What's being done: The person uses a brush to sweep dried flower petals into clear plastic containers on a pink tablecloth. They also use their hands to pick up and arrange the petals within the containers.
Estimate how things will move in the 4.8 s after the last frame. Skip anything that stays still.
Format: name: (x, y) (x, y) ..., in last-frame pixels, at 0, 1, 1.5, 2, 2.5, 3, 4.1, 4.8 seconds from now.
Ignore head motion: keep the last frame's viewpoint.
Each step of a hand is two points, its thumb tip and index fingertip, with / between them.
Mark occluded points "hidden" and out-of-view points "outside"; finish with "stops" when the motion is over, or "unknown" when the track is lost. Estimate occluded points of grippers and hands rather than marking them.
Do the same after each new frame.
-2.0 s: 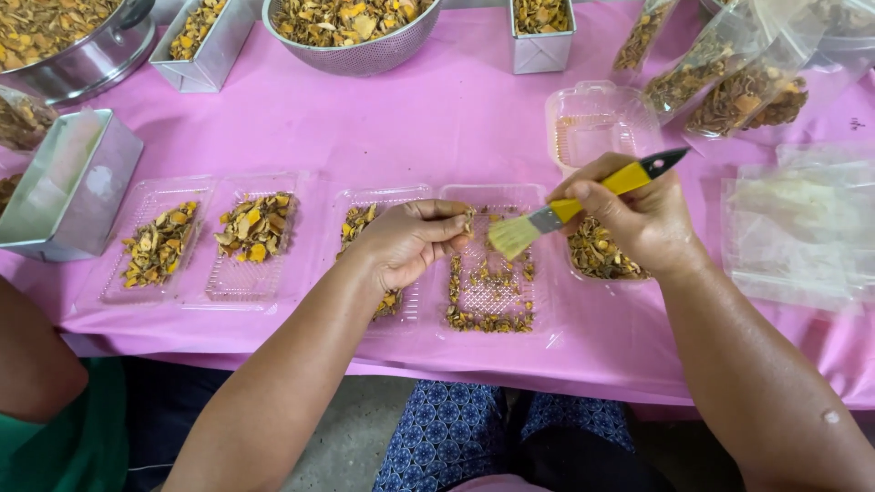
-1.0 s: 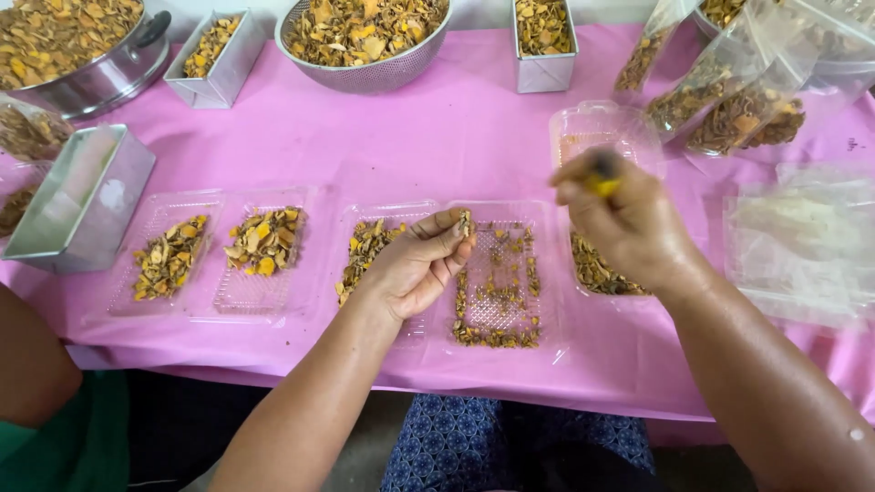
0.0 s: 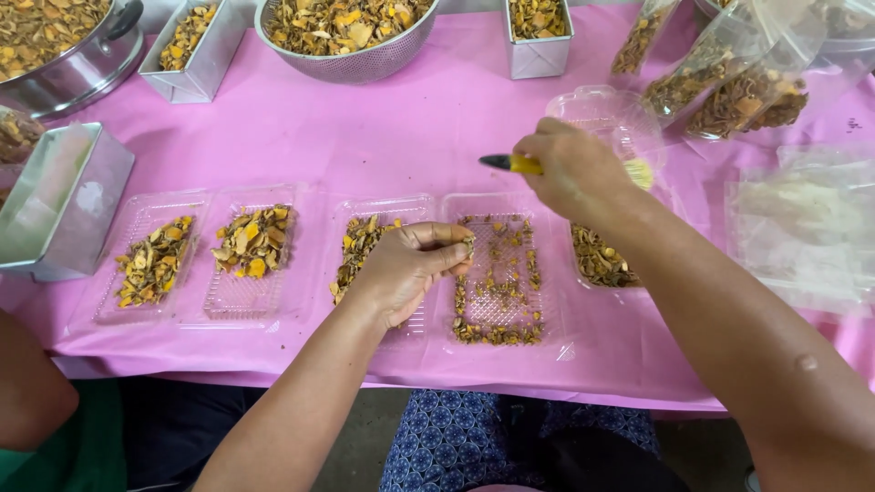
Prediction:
yellow-handled paintbrush: (563, 168) (660, 177) (685, 202) (621, 208) (609, 197) (614, 175) stops
left hand: (466, 251)/(467, 234) (488, 252)/(492, 263) (506, 279)/(511, 254) (478, 241)/(515, 212) (362, 324)/(366, 303) (349, 318)/(371, 296) (429, 343)/(466, 329) (429, 346)/(465, 328)
right hand: (527, 171)/(520, 161) (609, 169)/(618, 186) (633, 209)/(624, 194) (583, 214)/(577, 191) (588, 206)/(591, 178) (652, 185)/(597, 154) (513, 234)/(470, 222) (519, 252)/(480, 215)

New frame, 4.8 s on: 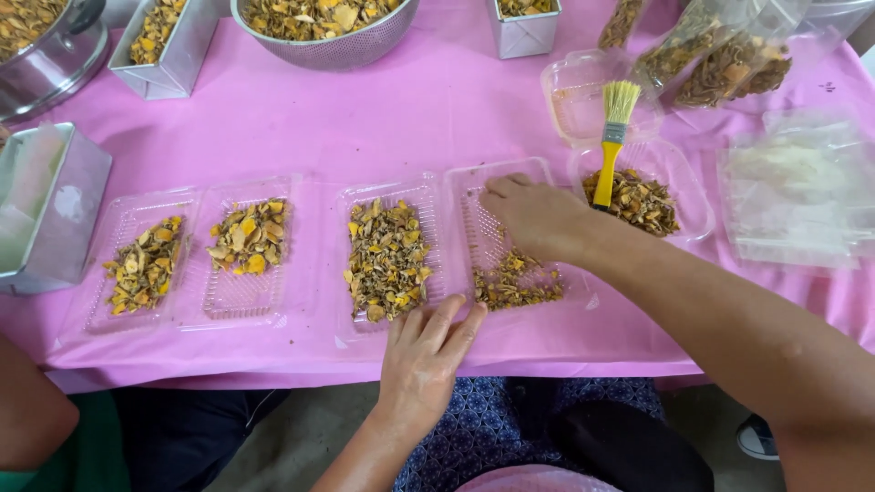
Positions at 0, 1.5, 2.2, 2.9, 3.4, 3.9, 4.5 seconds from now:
yellow-handled paintbrush: (611, 148) (611, 148) (610, 150) (567, 132) (547, 144) stops
left hand: (443, 327)/(479, 307) (445, 289)/(462, 266) (463, 326)/(493, 296) (506, 207)/(509, 203) (516, 190)/(518, 196) (524, 207)/(526, 202) (526, 238)/(540, 234)
right hand: (522, 230)/(480, 196) (482, 353)/(481, 353) (659, 166)/(601, 146) (559, 158)/(550, 144) (543, 163)/(542, 155) (544, 166)/(542, 158) (536, 160)/(542, 156)

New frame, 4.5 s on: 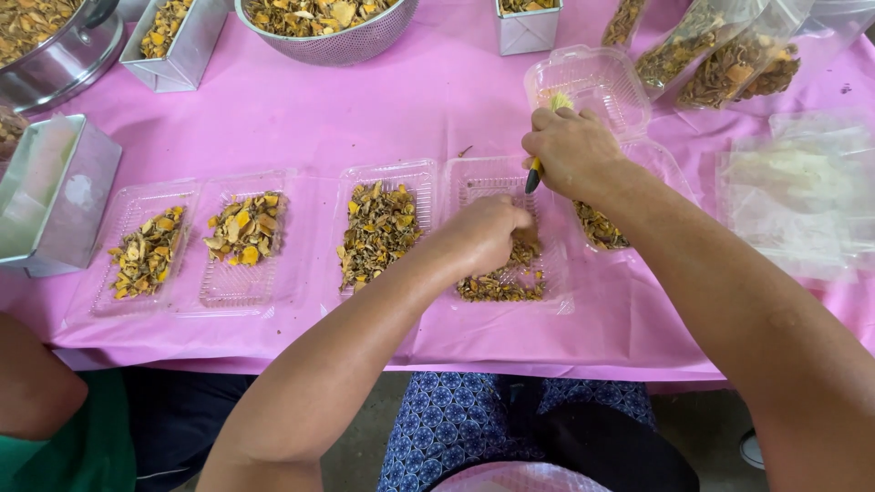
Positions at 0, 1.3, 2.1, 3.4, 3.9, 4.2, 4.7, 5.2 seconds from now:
yellow-handled paintbrush: (544, 144) (543, 143) (543, 145) (560, 128) (607, 121) (603, 119) (590, 147) (567, 149)
left hand: (511, 239)/(528, 235) (486, 277)/(508, 298) (464, 286)/(506, 282) (480, 272)/(483, 290) (477, 192)/(483, 173) (469, 175)/(467, 158) (475, 179)/(473, 165) (478, 180)/(475, 164)
right hand: (530, 160)/(537, 156) (529, 159)/(538, 154) (528, 161)/(538, 155) (538, 143)/(551, 145) (548, 135)/(545, 123) (571, 104)/(552, 97) (558, 133)/(541, 135) (536, 139)/(524, 137)

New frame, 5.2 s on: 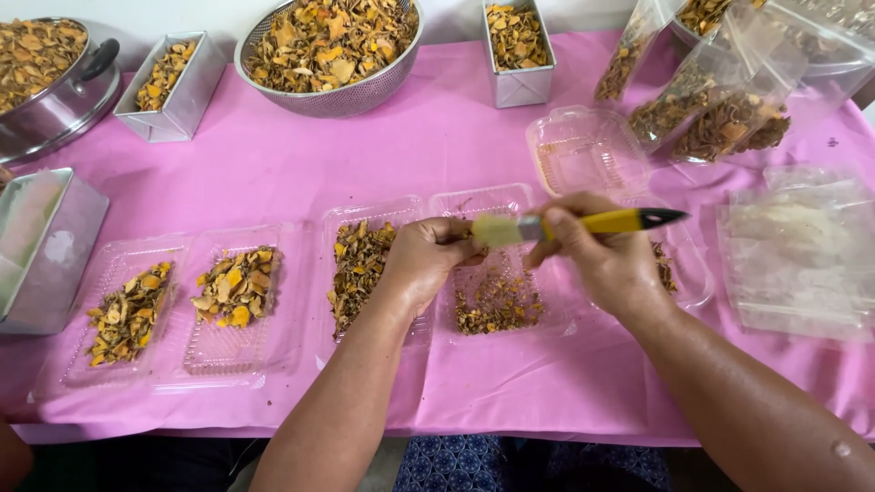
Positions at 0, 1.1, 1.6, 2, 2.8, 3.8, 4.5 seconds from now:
yellow-handled paintbrush: (580, 225) (509, 218) (502, 204) (527, 145) (511, 111) (605, 198) (592, 218)
pinch of dried petals: (473, 239) (477, 243) (473, 242) (470, 244) (454, 222) (468, 229) (462, 236)
left hand: (481, 243)/(477, 225) (481, 245)/(477, 225) (483, 240)/(476, 227) (473, 240)/(473, 222) (454, 221)/(453, 200) (468, 233)/(465, 212) (463, 241)/(461, 219)
right hand: (544, 210)/(530, 206) (489, 214)/(468, 217) (481, 218)/(472, 213) (495, 162)/(502, 156) (486, 123)/(489, 115) (568, 180)/(550, 184) (553, 205)/(542, 210)

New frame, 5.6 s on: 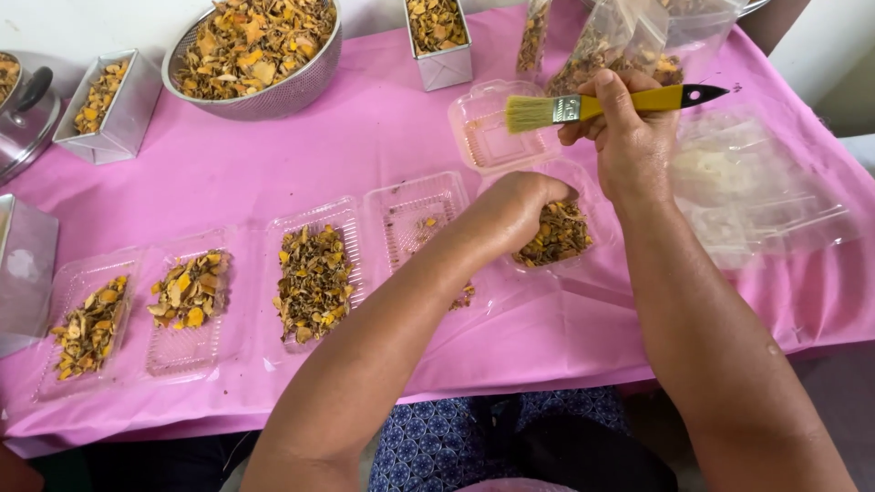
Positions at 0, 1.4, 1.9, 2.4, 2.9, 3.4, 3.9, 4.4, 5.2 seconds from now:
yellow-handled paintbrush: (612, 104) (504, 200) (510, 225) (519, 184) (570, 162) (541, 119) (515, 310) (531, 312) (530, 309)
left hand: (539, 216)/(577, 214) (336, 322)/(367, 298) (343, 322)/(365, 294) (351, 320)/(374, 292) (368, 313)/(395, 291) (383, 285)/(414, 264) (389, 255)/(412, 249) (425, 296)/(450, 288) (419, 290)/(428, 302)
right hand: (601, 72)/(588, 95) (478, 219)/(478, 212) (492, 245)/(483, 231) (492, 216)/(501, 207) (549, 195)/(558, 191) (500, 132)/(518, 111) (476, 329)/(455, 315) (497, 330)/(477, 317) (489, 322)/(473, 314)

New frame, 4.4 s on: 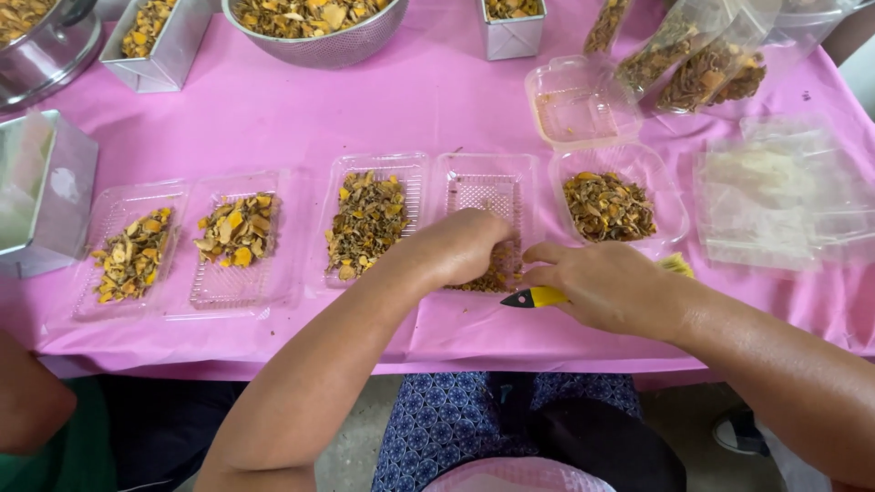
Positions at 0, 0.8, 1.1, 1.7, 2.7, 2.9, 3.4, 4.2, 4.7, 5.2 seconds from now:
yellow-handled paintbrush: (595, 286) (595, 282) (591, 283) (592, 279) (595, 264) (635, 226) (606, 119) (569, 168) (585, 143) (563, 174)
pinch of dried petals: hidden hidden hidden hidden hidden (488, 223) (479, 175) (474, 166) stops
left hand: (488, 259)/(509, 256) (486, 252)/(488, 267) (498, 244)/(496, 252) (488, 254)/(492, 246) (498, 258)/(501, 249) (466, 230)/(469, 241) (477, 185)/(487, 173) (477, 165)/(472, 149) stops
right hand: (558, 300)/(535, 287) (552, 291)/(532, 283) (544, 294)/(528, 283) (549, 291)/(535, 279) (555, 274)/(537, 254) (572, 242)/(548, 219) (578, 93)/(565, 112) (543, 166)/(534, 165) (550, 134)/(542, 126) (538, 173)/(530, 172)

